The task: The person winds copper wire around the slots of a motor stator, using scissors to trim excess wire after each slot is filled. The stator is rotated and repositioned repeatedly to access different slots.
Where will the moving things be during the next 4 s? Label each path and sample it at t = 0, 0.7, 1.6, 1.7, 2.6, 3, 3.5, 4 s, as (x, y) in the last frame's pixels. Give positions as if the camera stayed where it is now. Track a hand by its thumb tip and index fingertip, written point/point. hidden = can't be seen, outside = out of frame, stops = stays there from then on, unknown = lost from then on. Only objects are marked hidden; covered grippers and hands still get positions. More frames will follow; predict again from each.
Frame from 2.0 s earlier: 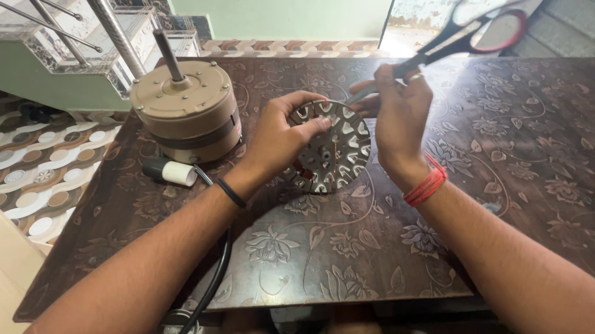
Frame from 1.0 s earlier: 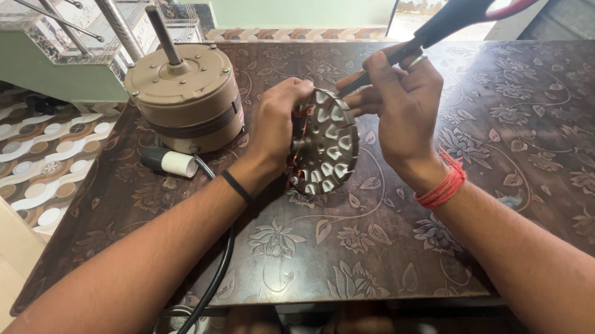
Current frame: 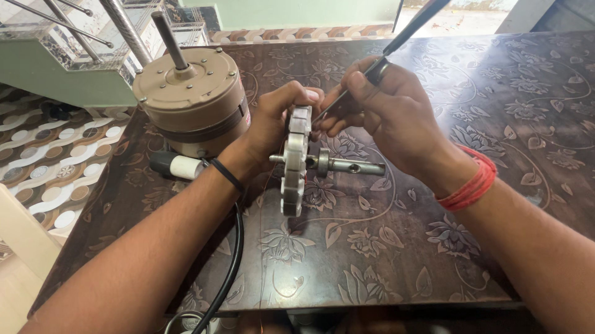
round slotted metal stator: (297, 161) (296, 164) (329, 160) (334, 158) (345, 142) (343, 142) stops
red and black handled scissors: (386, 54) (423, 60) (410, 38) (382, 57) (372, 94) (398, 142) stops
thin copper wire: hidden hidden hidden hidden (342, 134) (347, 118) (345, 116) (340, 118)
left hand: (312, 89)/(315, 114) (305, 95)/(310, 115) (305, 85)/(308, 118) (300, 85)/(296, 125) (336, 100)/(335, 102) (340, 102)/(342, 89) (339, 105)/(340, 89) (335, 107)/(340, 87)
right hand: (359, 74)/(344, 89) (355, 103)/(348, 107) (390, 63)/(385, 81) (378, 86)/(384, 102) (393, 123)/(405, 123) (361, 101)/(352, 89) (352, 111)/(346, 83) (349, 111)/(346, 84)

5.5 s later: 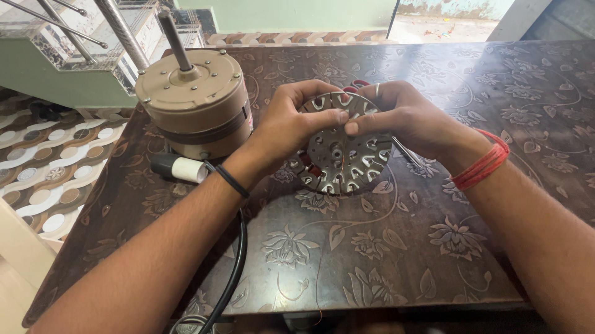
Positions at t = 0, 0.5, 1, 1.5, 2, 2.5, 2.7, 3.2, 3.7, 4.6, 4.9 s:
round slotted metal stator: (341, 147) (342, 145) (341, 146) (338, 145) (326, 153) (345, 133) (343, 136) (341, 143) (346, 144) (337, 143) (338, 144)
thin copper wire: (345, 135) (345, 132) (345, 129) (344, 145) (326, 153) (290, 224) (283, 216) (360, 92) (370, 92) (365, 95) (374, 96)
left hand: (343, 116)/(346, 100) (352, 114)/(348, 101) (346, 118)/(345, 89) (343, 111)/(341, 93) (340, 107)/(340, 86) (352, 115)/(343, 82) (346, 111)/(345, 89) (327, 108)/(348, 81) (322, 106)/(358, 76) (315, 95)/(349, 78) (328, 93)/(346, 82)
right hand: (355, 129)/(345, 117) (353, 129)/(354, 115) (352, 123)/(351, 106) (344, 138)/(346, 90) (325, 132)/(333, 140) (312, 213)/(300, 217) (318, 217)/(299, 227) (383, 75)/(395, 77) (386, 72)/(389, 82) (377, 80)/(376, 88) (388, 76)/(389, 86)

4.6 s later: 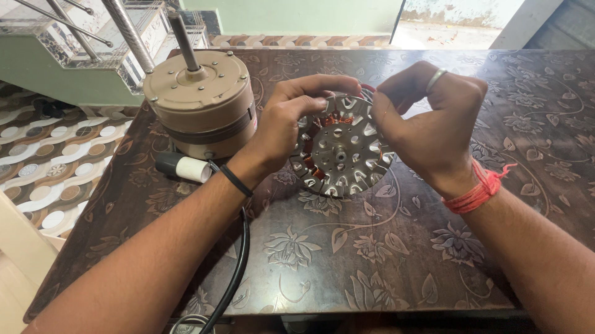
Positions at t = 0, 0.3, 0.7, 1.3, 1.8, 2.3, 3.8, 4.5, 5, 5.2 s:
thin copper wire: (372, 100) (380, 102) (363, 103) (365, 103) (371, 98) (361, 105) (375, 86) (345, 126) stops
left hand: (321, 99)/(356, 83) (335, 97)/(353, 87) (353, 110)/(360, 94) (342, 103)/(352, 97) (334, 109)/(346, 113) (335, 112)/(340, 124) (332, 112)/(353, 95) (340, 114)/(346, 97) stops
right hand: (383, 86)/(383, 94) (395, 82)/(395, 92) (368, 91)/(372, 99) (374, 92)/(376, 101) (381, 82)/(381, 98) (365, 94)/(366, 98) (387, 70)/(379, 71) (356, 117)/(351, 119) stops

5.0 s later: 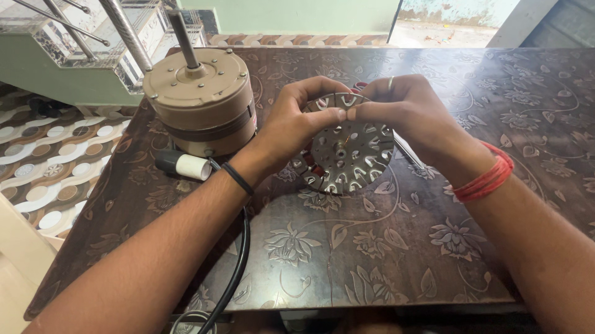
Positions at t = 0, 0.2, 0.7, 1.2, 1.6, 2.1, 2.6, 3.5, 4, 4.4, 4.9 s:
thin copper wire: (347, 125) (347, 125) (347, 130) (346, 130) (345, 130) (347, 130) (343, 130) (344, 134) stops
left hand: (342, 115)/(349, 98) (341, 113)/(348, 98) (346, 115)/(348, 98) (344, 114)/(350, 94) (340, 115)/(350, 98) (342, 112)/(349, 93) (336, 109)/(344, 95) stops
right hand: (356, 114)/(352, 113) (359, 114)/(353, 115) (358, 112)/(354, 116) (359, 114)/(354, 118) (355, 114)/(350, 118) (358, 115)/(352, 114) (351, 115)/(343, 115) (349, 117)/(344, 124) (348, 119)/(340, 118) (345, 119)/(340, 121) (349, 119)/(340, 115)

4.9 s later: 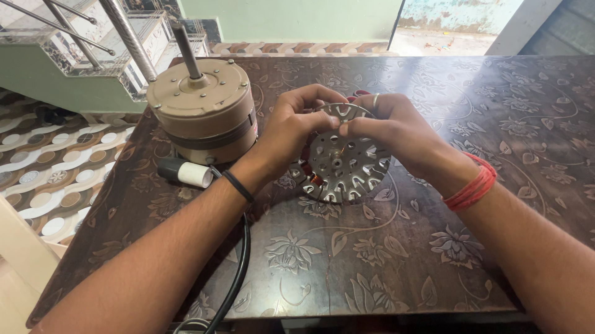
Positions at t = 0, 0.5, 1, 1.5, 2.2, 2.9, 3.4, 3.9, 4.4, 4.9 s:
red and black handled scissors: (359, 96) (359, 96) (359, 96) hidden hidden (383, 124) (387, 84) (402, 82) (387, 92) (387, 98)
thin copper wire: (343, 146) (341, 140) (343, 141) (343, 144) (345, 142) (348, 144) (345, 143) (337, 135) (333, 134) (331, 131)
left hand: (331, 119)/(344, 105) (334, 121)/(343, 106) (331, 119)/(344, 105) (332, 117)/(345, 106) (334, 119)/(345, 107) (351, 125)/(351, 108) (343, 124)/(346, 105) (331, 122)/(335, 107) (326, 122)/(334, 107) (323, 120)/(330, 107)
right hand: (348, 129)/(340, 125) (347, 126)/(339, 131) (350, 122)/(340, 125) (348, 122)/(340, 121) (370, 94)/(352, 114) (397, 143)/(408, 129) (389, 107)/(385, 112) (388, 81)/(381, 85) (372, 91)/(364, 95) (369, 96)/(351, 99)

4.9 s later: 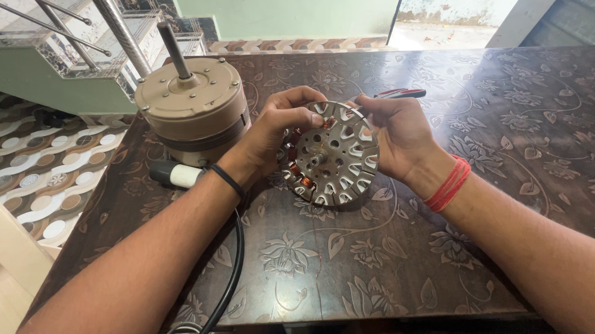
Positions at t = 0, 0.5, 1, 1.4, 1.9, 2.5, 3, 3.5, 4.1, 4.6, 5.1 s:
round slotted metal stator: (328, 154) (328, 154) (327, 156) (329, 157) (329, 155) (330, 158) (330, 157) (329, 158) (331, 158) (334, 161) (339, 160)
red and black handled scissors: (383, 96) (386, 104) (378, 101) (375, 91) (374, 95) (374, 99) (368, 104) (370, 104) (370, 107) (394, 83) (379, 114)
thin copper wire: (325, 130) (325, 130) (324, 131) (329, 131) (327, 137) (328, 141) (326, 141) (325, 140) (328, 142) (334, 143) (339, 142)
left hand: (317, 119)/(325, 106) (317, 118)/(323, 106) (318, 122)/(323, 109) (323, 122)/(330, 108) (328, 124)/(329, 108) (328, 129)/(330, 108) (326, 127)/(328, 108) (324, 128)/(327, 109) (327, 129)/(331, 110) (331, 127)/(336, 114) (334, 125)/(343, 112)
right hand: (364, 94)/(346, 97) (362, 101)/(344, 104) (355, 100)/(346, 106) (359, 95)/(343, 106) (355, 105)/(357, 98) (358, 103)/(353, 99) (353, 118)/(351, 107) (351, 120)/(350, 108) (353, 118)/(346, 114) (380, 94)/(376, 92) (385, 128)/(393, 126)

